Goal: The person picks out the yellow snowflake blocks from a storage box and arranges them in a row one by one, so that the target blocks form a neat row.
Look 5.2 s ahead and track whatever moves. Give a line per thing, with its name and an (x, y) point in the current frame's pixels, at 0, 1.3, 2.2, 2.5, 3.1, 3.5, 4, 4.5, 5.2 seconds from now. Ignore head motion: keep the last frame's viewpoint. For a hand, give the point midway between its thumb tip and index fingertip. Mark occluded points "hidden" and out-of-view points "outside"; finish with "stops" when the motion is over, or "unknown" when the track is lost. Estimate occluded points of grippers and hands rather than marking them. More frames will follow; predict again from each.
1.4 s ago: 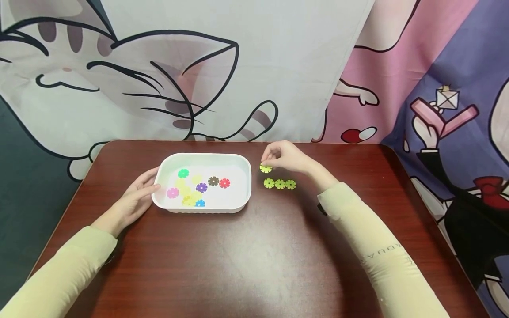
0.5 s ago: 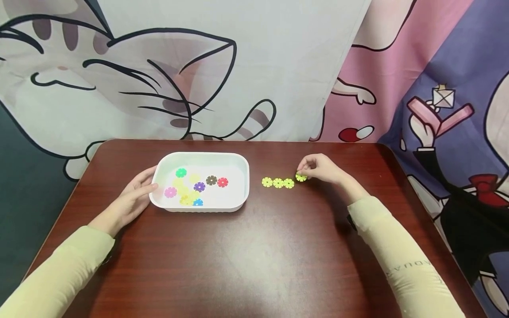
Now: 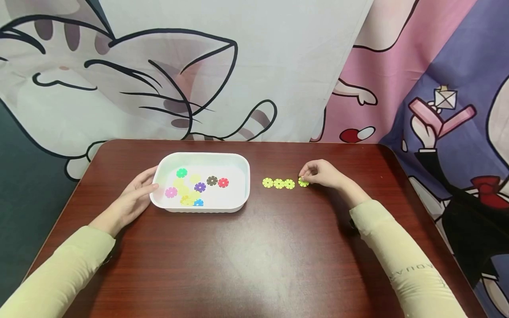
right hand: (301, 180) (297, 182) (288, 168) (274, 160) (241, 160) (218, 171) (198, 182) (188, 191) (190, 197)

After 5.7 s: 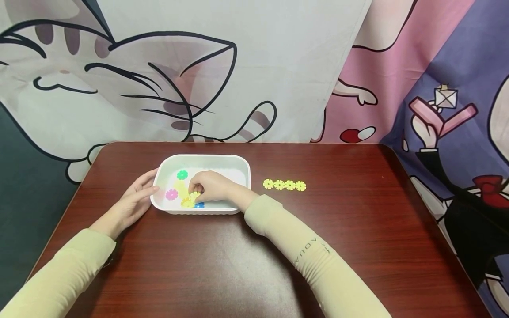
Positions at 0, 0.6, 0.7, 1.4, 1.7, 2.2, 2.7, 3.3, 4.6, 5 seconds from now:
yellow snowflake block: (195, 195) (194, 197) (195, 197) (206, 187) (216, 175) (237, 161) (264, 157) (295, 161) (313, 184) (311, 185)
right hand: (191, 199) (192, 196) (192, 195) (203, 184) (213, 171) (235, 158) (263, 153) (295, 158) (313, 182) (311, 183)

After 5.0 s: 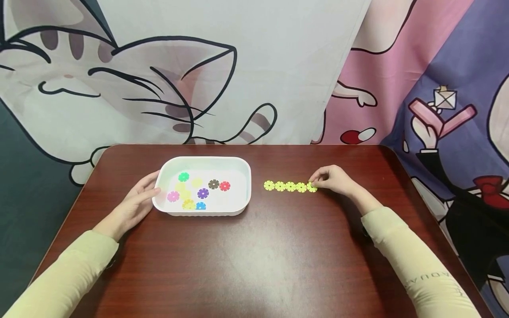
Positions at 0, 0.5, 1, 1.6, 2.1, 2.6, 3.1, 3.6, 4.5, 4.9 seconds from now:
right hand: (312, 185) (311, 185) (306, 176) (282, 167) (255, 163) (226, 170) (201, 185) (188, 194) (184, 207) (185, 206)

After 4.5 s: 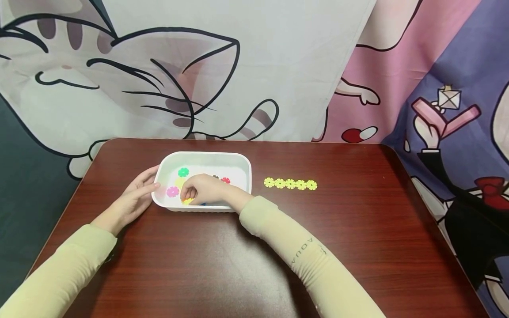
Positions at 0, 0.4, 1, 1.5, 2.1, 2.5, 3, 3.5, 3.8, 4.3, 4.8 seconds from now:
yellow snowflake block: (188, 201) (189, 201) (187, 200) (194, 194) (217, 176) (240, 163) (267, 163) (294, 167) (306, 171) (319, 176) (324, 183)
right hand: (184, 203) (185, 203) (183, 202) (190, 192) (213, 173) (236, 161) (264, 160) (293, 164) (305, 168) (318, 174) (322, 180)

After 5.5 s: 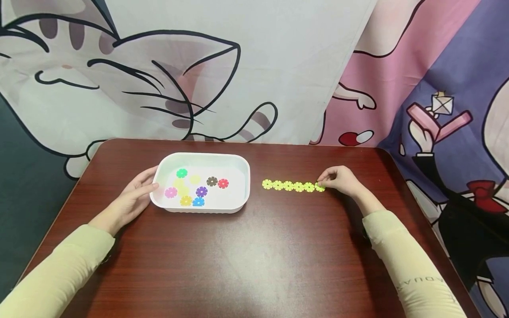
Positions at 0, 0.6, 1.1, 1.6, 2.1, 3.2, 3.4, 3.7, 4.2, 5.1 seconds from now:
right hand: (319, 184) (319, 184) (318, 177) (303, 166) (282, 159) (233, 159) (224, 161) (210, 168) (195, 178) (189, 177)

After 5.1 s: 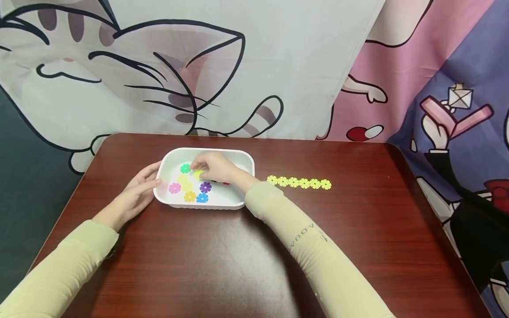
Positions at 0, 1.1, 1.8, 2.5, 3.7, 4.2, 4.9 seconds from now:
yellow snowflake block: (199, 175) (200, 176) (200, 176) (197, 175) (231, 158) (256, 151) (294, 148)
right hand: (193, 173) (193, 178) (194, 179) (191, 176) (224, 152) (252, 146) (290, 141)

